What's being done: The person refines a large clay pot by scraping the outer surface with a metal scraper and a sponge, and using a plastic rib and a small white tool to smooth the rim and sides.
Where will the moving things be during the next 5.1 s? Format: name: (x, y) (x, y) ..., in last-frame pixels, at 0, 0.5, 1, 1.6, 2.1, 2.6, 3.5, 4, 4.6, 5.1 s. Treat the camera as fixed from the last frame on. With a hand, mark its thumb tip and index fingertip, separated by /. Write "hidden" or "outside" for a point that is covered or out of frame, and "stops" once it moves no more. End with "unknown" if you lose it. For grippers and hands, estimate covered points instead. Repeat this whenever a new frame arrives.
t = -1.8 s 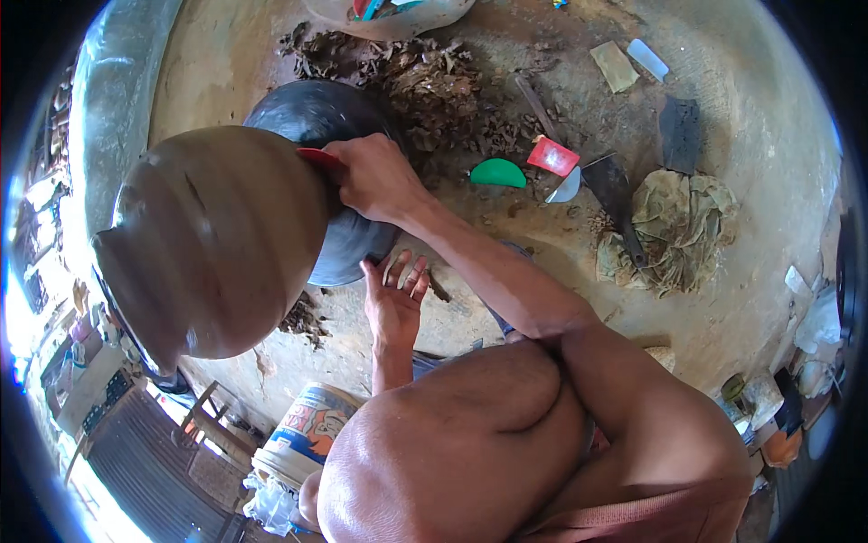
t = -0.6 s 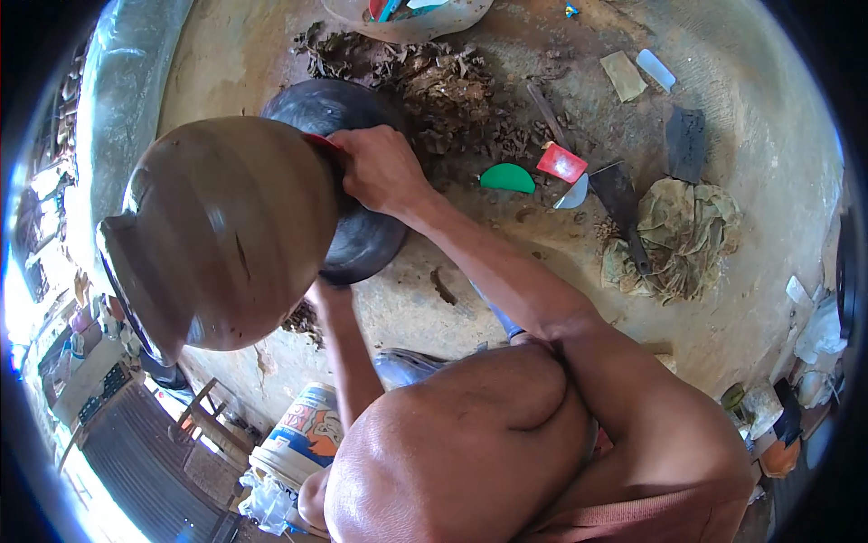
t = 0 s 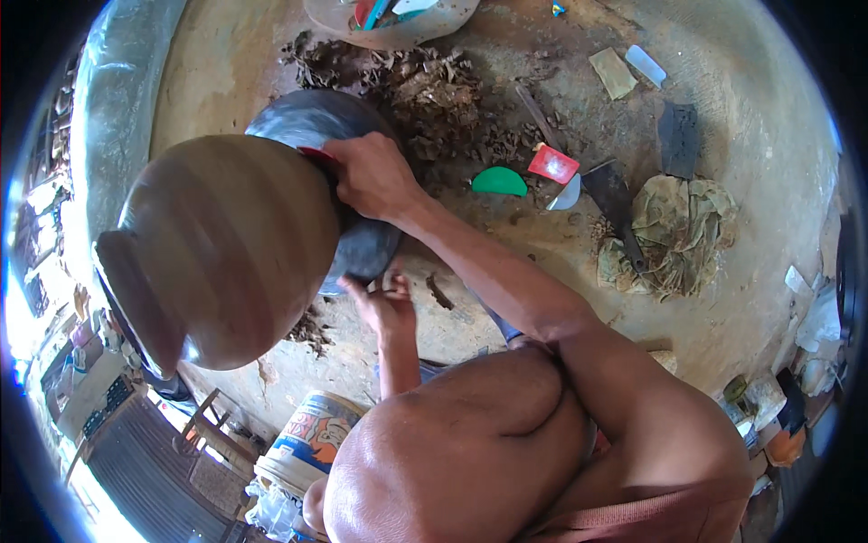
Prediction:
large brown clay pot: (222, 251) (224, 242) (234, 237) (229, 238) (228, 240) (232, 242) (235, 241) (234, 237) (220, 248) (215, 255)
black pottery wheel: (325, 191) (334, 186) (345, 182) (340, 184) (338, 184) (336, 186) (339, 185) (341, 185) (326, 191) (321, 194)
red plastic rib: (321, 159) (329, 146) (343, 156) (329, 151) (327, 157) (334, 161) (330, 161) (332, 164) (315, 186) (327, 236)
left hand: (340, 274)/(362, 258) (365, 265)/(391, 250) (373, 267)/(402, 257) (313, 272)/(340, 255) (308, 270)/(327, 254) (298, 268)/(319, 249) (370, 267)/(401, 253) (359, 267)/(386, 251) (313, 282)/(337, 270) (284, 267)/(292, 250)
right hand: (347, 173)/(326, 154) (350, 175)/(326, 155) (363, 182)/(344, 164) (359, 170)/(340, 155) (355, 180)/(341, 162) (365, 184)/(352, 163) (364, 188)/(348, 171) (366, 192)/(350, 170) (351, 210)/(336, 188) (367, 252)/(353, 232)

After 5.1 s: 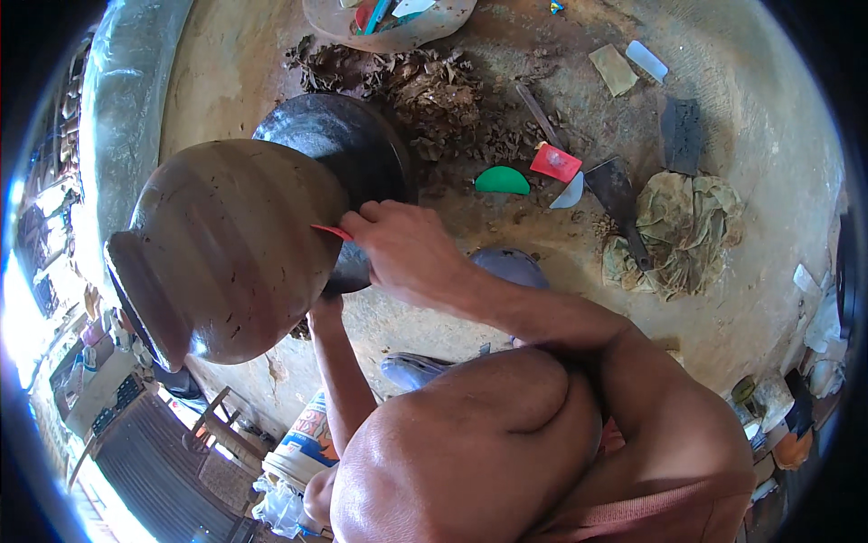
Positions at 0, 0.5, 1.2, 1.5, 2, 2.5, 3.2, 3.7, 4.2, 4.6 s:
large brown clay pot: (229, 251) (238, 245) (236, 245) (252, 226) (250, 229) (246, 235) (253, 234) (245, 236) stops
black pottery wheel: (334, 193) (339, 190) (342, 188) (359, 179) (352, 182) (349, 184) (353, 184) (346, 186) stops
red plastic rib: (336, 233) (282, 136) (288, 162) (317, 149) (310, 159) (303, 160) (315, 161) (295, 166) (296, 175) (288, 179)
left hand: (297, 264)/(305, 247) (281, 260)/(293, 241) (313, 279)/(325, 258) (316, 260)/(338, 242) (313, 270)/(335, 250) (313, 268)/(336, 246) (322, 278)/(337, 260) (311, 275)/(321, 253) (313, 271)/(323, 255) (305, 272)/(320, 248)
right hand: (375, 249)/(361, 230) (310, 145)/(285, 133) (338, 165)/(294, 152) (364, 160)/(325, 143) (357, 164)/(320, 151) (345, 171)/(311, 155) (354, 170)/(326, 154) (336, 177)/(303, 162) (340, 181)/(302, 169) (333, 188)/(298, 177)

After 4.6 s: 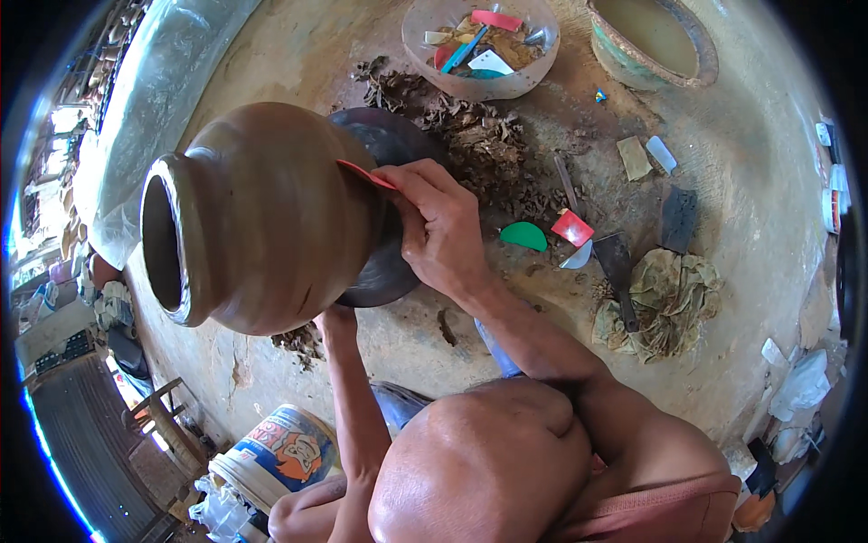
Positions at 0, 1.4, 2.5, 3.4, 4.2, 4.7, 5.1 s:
large brown clay pot: (264, 219) (284, 216) (266, 220) (264, 225) (265, 226) (269, 219) (284, 214)
black pottery wheel: (377, 208) (395, 203) (378, 207) (379, 209) (372, 212) (374, 207) (384, 203)
red plastic rib: (369, 175) (382, 184) (361, 196) (384, 210) (334, 118) (335, 139) (355, 146)
left hand: (317, 278)/(334, 261) (343, 273)/(361, 262) (316, 275)/(329, 261) (327, 273)/(340, 259) (292, 265)/(302, 247) (305, 279)/(320, 263) (345, 277)/(363, 267)
right hand: (404, 198)/(381, 177) (423, 203)/(399, 173) (399, 217)/(374, 186) (418, 227)/(398, 200) (366, 133)/(343, 112) (374, 153)/(351, 128) (409, 162)/(371, 139)

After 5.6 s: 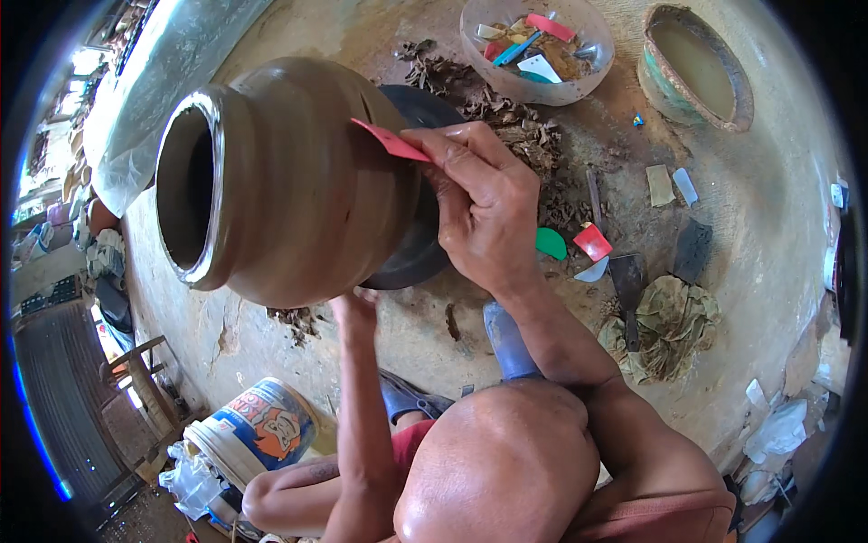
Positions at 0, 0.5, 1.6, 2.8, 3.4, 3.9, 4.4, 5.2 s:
large brown clay pot: (290, 182) (298, 182) (305, 175) (318, 177) (323, 169) stops
black pottery wheel: (395, 187) (404, 188) (402, 185) (414, 189) (417, 187) (415, 189) stops
red plastic rib: (395, 141) (396, 147) (384, 145) (393, 167) (390, 165) (384, 171) (371, 175) (357, 189)
left hand: (327, 265)/(349, 256) (336, 258)/(353, 247) (340, 258)/(349, 244) (417, 269)/(456, 265) (446, 263)/(478, 266) (435, 263)/(469, 264) (425, 265)/(457, 270) (337, 262)/(349, 252)
right hand: (445, 160)/(414, 132) (450, 165)/(417, 135) (450, 163)/(385, 127) (466, 175)/(393, 145) (450, 167)/(383, 147) (447, 172)/(380, 155) (436, 194)/(361, 161) (426, 176)/(351, 165)

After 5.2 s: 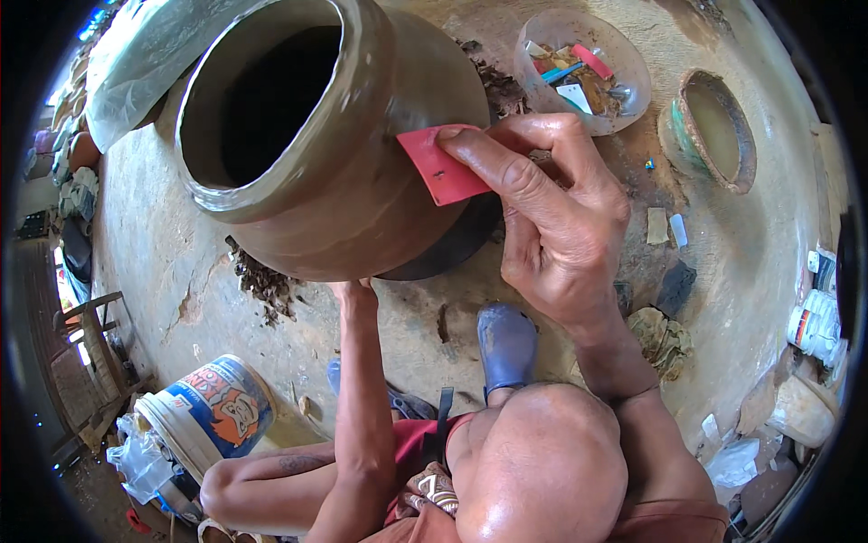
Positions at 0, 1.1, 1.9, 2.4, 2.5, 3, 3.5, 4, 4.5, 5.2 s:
large brown clay pot: (334, 141) (334, 144) (345, 140) (345, 145) (349, 139) (337, 143) (321, 147) (312, 151) stops
red plastic rib: (446, 163) (443, 158) (459, 160) (460, 161) (462, 162) (458, 181) (436, 230) (444, 21) (490, 128) (464, 196)
left hand: (332, 242)/(343, 234) (330, 242)/(342, 228) (457, 257)/(482, 266) (467, 258)/(482, 264) (413, 246)/(435, 245) (428, 259)/(457, 256) (334, 216)/(349, 207) (293, 213)/(307, 204) (289, 213)/(301, 204) (406, 256)/(420, 243)
right hand: (515, 170)/(457, 135) (516, 180)/(439, 136) (517, 177)/(455, 131) (517, 179)/(456, 134) (523, 182)/(459, 137) (522, 198)/(456, 154) (510, 236)/(444, 199) (480, 37)/(454, 5) (533, 151)/(518, 113) (503, 211)/(494, 167)

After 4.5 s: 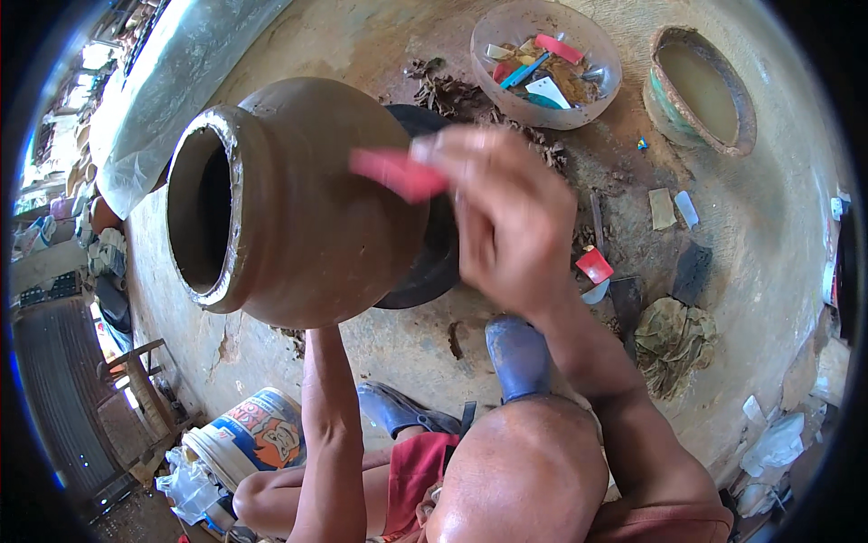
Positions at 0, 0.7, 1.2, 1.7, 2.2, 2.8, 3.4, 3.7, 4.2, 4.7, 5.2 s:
large brown clay pot: (302, 202) (302, 203) (303, 200) (311, 200) (319, 191) (314, 193) (309, 194) (301, 202) (292, 206) (287, 212) (283, 208)
red plastic rib: (401, 172) (398, 241) (359, 82) (373, 272) (374, 171) (346, 96) (395, 80) (415, 165) (377, 95) (435, 173) (423, 259)
left hand: (292, 259)/(304, 248) (403, 284)/(418, 267) (335, 275)/(340, 259) (389, 276)/(389, 263) (404, 288)/(428, 279) (349, 276)/(355, 269) (350, 282)/(358, 273) (367, 284)/(373, 275) (328, 268)/(337, 250) (338, 270)/(342, 260) (361, 290)/(376, 270)
right hand: (458, 180)/(420, 151) (446, 244)/(414, 210) (410, 106)/(361, 80) (429, 286)/(366, 261) (440, 163)/(381, 139) (413, 106)/(362, 75) (440, 97)/(405, 71) (455, 176)/(423, 143) (415, 106)/(384, 86) (469, 175)/(448, 151) (436, 265)/(426, 248)

